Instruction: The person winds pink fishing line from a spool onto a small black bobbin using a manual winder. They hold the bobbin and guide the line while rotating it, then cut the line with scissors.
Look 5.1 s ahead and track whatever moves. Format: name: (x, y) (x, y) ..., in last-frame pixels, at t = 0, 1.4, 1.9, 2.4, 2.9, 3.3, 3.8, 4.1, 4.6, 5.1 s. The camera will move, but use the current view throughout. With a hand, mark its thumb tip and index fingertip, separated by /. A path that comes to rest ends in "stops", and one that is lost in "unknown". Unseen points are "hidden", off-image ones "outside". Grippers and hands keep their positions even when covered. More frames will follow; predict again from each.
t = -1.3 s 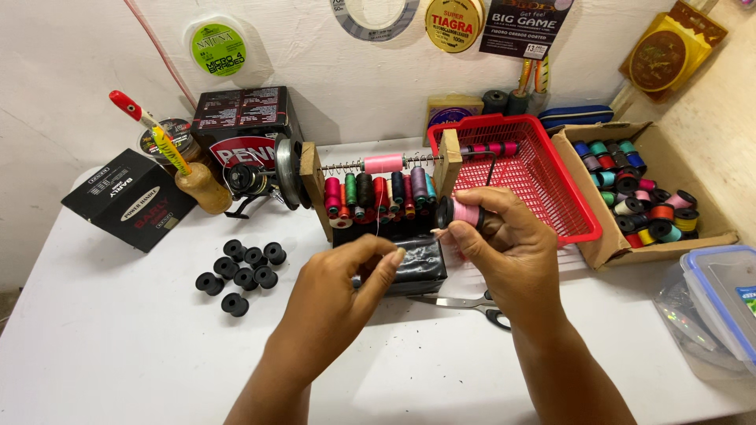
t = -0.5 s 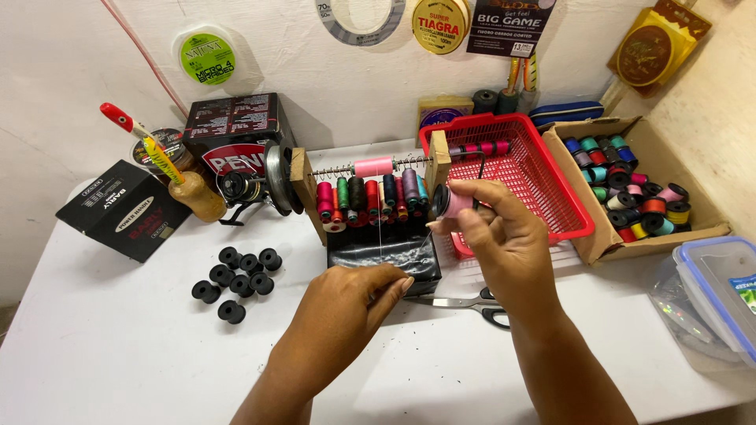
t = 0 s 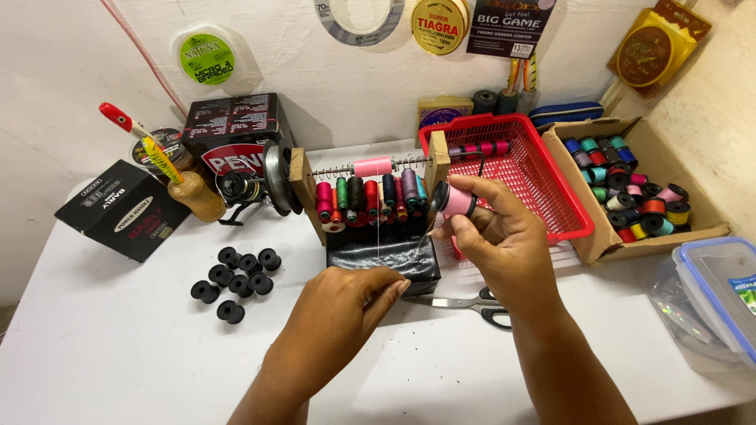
black bobbin wound with pink line: (455, 202) (464, 194) (470, 189) (474, 188) (472, 188) (467, 190) (471, 188) (470, 188) (471, 188) (464, 197)
right hand: (455, 222)/(452, 184) (474, 207)/(463, 177) (467, 209)/(464, 170) (484, 201)/(470, 171) (473, 207)/(467, 169) (475, 202)/(464, 171) (470, 206)/(465, 171) (480, 199)/(465, 172) (475, 205)/(465, 168) (474, 199)/(466, 188)

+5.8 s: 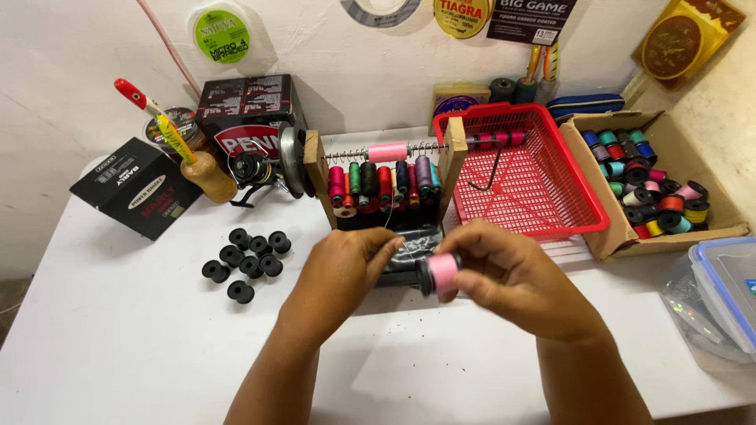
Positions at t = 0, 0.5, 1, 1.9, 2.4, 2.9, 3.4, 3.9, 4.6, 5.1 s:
black bobbin wound with pink line: (439, 273) (438, 257) (462, 227) (428, 298) (441, 241) (439, 247) (425, 291) (437, 255) (451, 247) (456, 240)
strand of pink line: (398, 238) (390, 245) (407, 280) (395, 236) (409, 280) (411, 274) (396, 239) (406, 272) (411, 292) (412, 290)
left hand: (399, 245)/(400, 247) (393, 254)/(389, 260) (407, 286)/(397, 294) (393, 238)/(396, 237) (409, 289)/(408, 292) (408, 281)/(413, 277) (393, 245)/(401, 238) (405, 284)/(406, 282) (408, 301)/(410, 301) (409, 299)/(412, 299)
right hand: (455, 280)/(440, 263) (439, 272)/(438, 253) (462, 244)/(468, 220) (438, 313)/(431, 279) (442, 257)/(448, 236) (446, 262)/(445, 237) (436, 305)/(428, 278) (439, 267)/(434, 253) (451, 266)/(457, 240) (457, 257)/(462, 234)

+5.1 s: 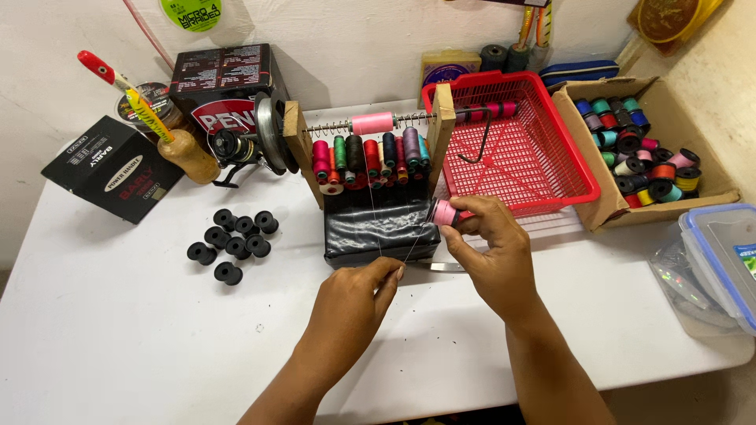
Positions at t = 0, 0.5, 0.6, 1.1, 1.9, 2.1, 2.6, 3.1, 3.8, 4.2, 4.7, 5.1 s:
black bobbin wound with pink line: (444, 213) (440, 231) (437, 236) (427, 244) (445, 223) (441, 231) (420, 273) (436, 229) (444, 229) (432, 261) (430, 248) (439, 230)
strand of pink line: (400, 266) (403, 243) (402, 236) (392, 211) (405, 264) (410, 258) (395, 206) (403, 247) (414, 260) (411, 230) (397, 230) (410, 263)
left hand: (398, 274)/(401, 274) (396, 251)/(401, 247) (398, 244)/(402, 240) (392, 218)/(397, 216) (403, 270)/(401, 275) (409, 264)/(407, 264) (394, 207)/(394, 208) (401, 255)/(395, 259) (413, 267)/(416, 259) (407, 231)/(412, 229) (372, 253)/(383, 261) (406, 268)/(404, 274)
right hand: (445, 230)/(450, 207) (445, 246)/(445, 217) (445, 253)/(443, 223) (427, 258)/(423, 233) (447, 240)/(451, 215) (446, 248)/(448, 220) (425, 285)/(418, 260) (439, 243)/(440, 223) (446, 244)/(450, 217) (437, 275)/(434, 245) (435, 260)/(431, 246) (440, 245)/(442, 222)

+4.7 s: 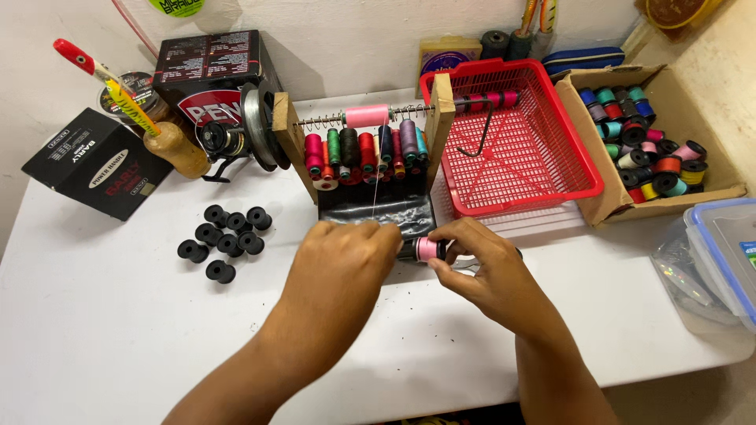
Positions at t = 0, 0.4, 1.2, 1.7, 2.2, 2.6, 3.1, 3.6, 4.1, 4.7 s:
black bobbin wound with pink line: (428, 249) (437, 230) (434, 249) (429, 244) (440, 228) (452, 222) (463, 206) (457, 195) (448, 191) (431, 182)
strand of pink line: (393, 231) (407, 266) (408, 240) (398, 229) (406, 256) (418, 242) (424, 231) (416, 224) (419, 215) (401, 192)
left hand: (367, 256)/(379, 264) (403, 271)/(400, 277) (405, 246)/(411, 239) (395, 237)/(399, 237) (405, 262)/(400, 265) (417, 253)/(417, 252) (424, 238)/(426, 233) (416, 227)/(422, 230) (419, 208)/(415, 170) (409, 194)/(415, 171)
right hand: (433, 261)/(429, 248) (438, 246)/(441, 222) (442, 266)/(440, 234) (431, 262)/(428, 236) (439, 245)/(446, 222) (455, 239)/(460, 212) (468, 220)/(476, 194) (462, 207)/(471, 179) (468, 174)/(451, 178) (437, 212)/(432, 155)

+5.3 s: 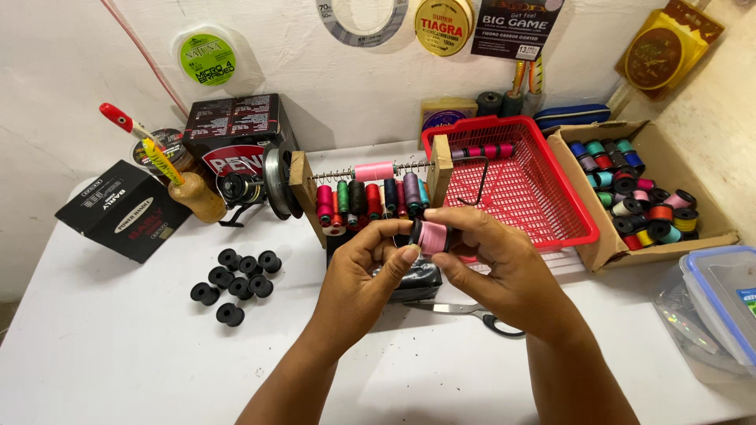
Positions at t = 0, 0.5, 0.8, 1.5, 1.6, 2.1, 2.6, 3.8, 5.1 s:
strand of pink line: (404, 244) (404, 245) (406, 244) (411, 252) (408, 251) (409, 250) (411, 250) (415, 255) (398, 254)
left hand: (414, 248)/(418, 228) (414, 250)/(422, 230) (414, 251)/(420, 230) (420, 260)/(424, 233) (417, 259)/(421, 233) (413, 260)/(419, 230) (410, 262)/(425, 235) (413, 269)/(428, 242) (410, 259)/(412, 215)
right hand: (437, 260)/(426, 216) (442, 247)/(425, 217) (439, 247)/(421, 223) (438, 247)/(426, 221) (445, 243)/(427, 216) (429, 250)/(425, 218) (438, 247)/(427, 219) (433, 248)/(433, 214) (423, 259)/(416, 226)

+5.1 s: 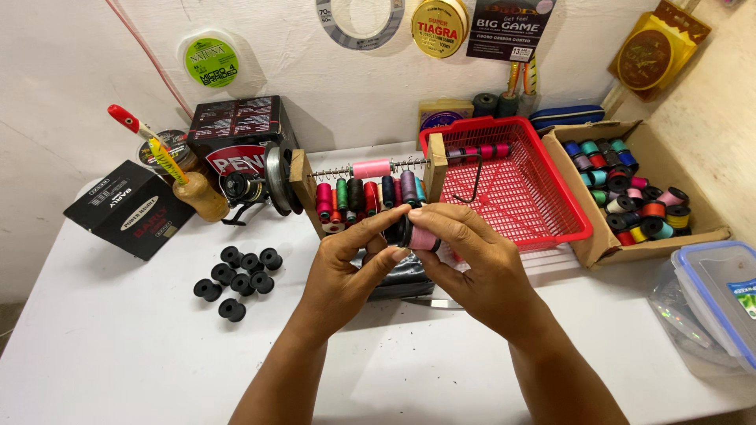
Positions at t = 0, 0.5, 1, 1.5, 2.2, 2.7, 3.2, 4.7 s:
black bobbin wound with pink line: (419, 234) (417, 232) (452, 202) (450, 205) (441, 223) (417, 278) (429, 221) (429, 229)
strand of pink line: (393, 244) (394, 241) (410, 238) (415, 248) (410, 246) (382, 227) (396, 258) (394, 260)
left hand: (405, 249)/(407, 207) (400, 244)/(403, 212) (405, 242)/(415, 244) (416, 249)/(423, 256) (410, 246)/(415, 248) (384, 227)/(391, 231) (394, 270)/(394, 269) (391, 272)/(392, 266)
right hand: (417, 249)/(409, 216) (417, 251)/(409, 218) (450, 220)/(450, 180) (469, 195)/(453, 194) (459, 213)/(442, 213) (423, 286)/(408, 265) (432, 240)/(432, 218) (431, 251)/(435, 225)

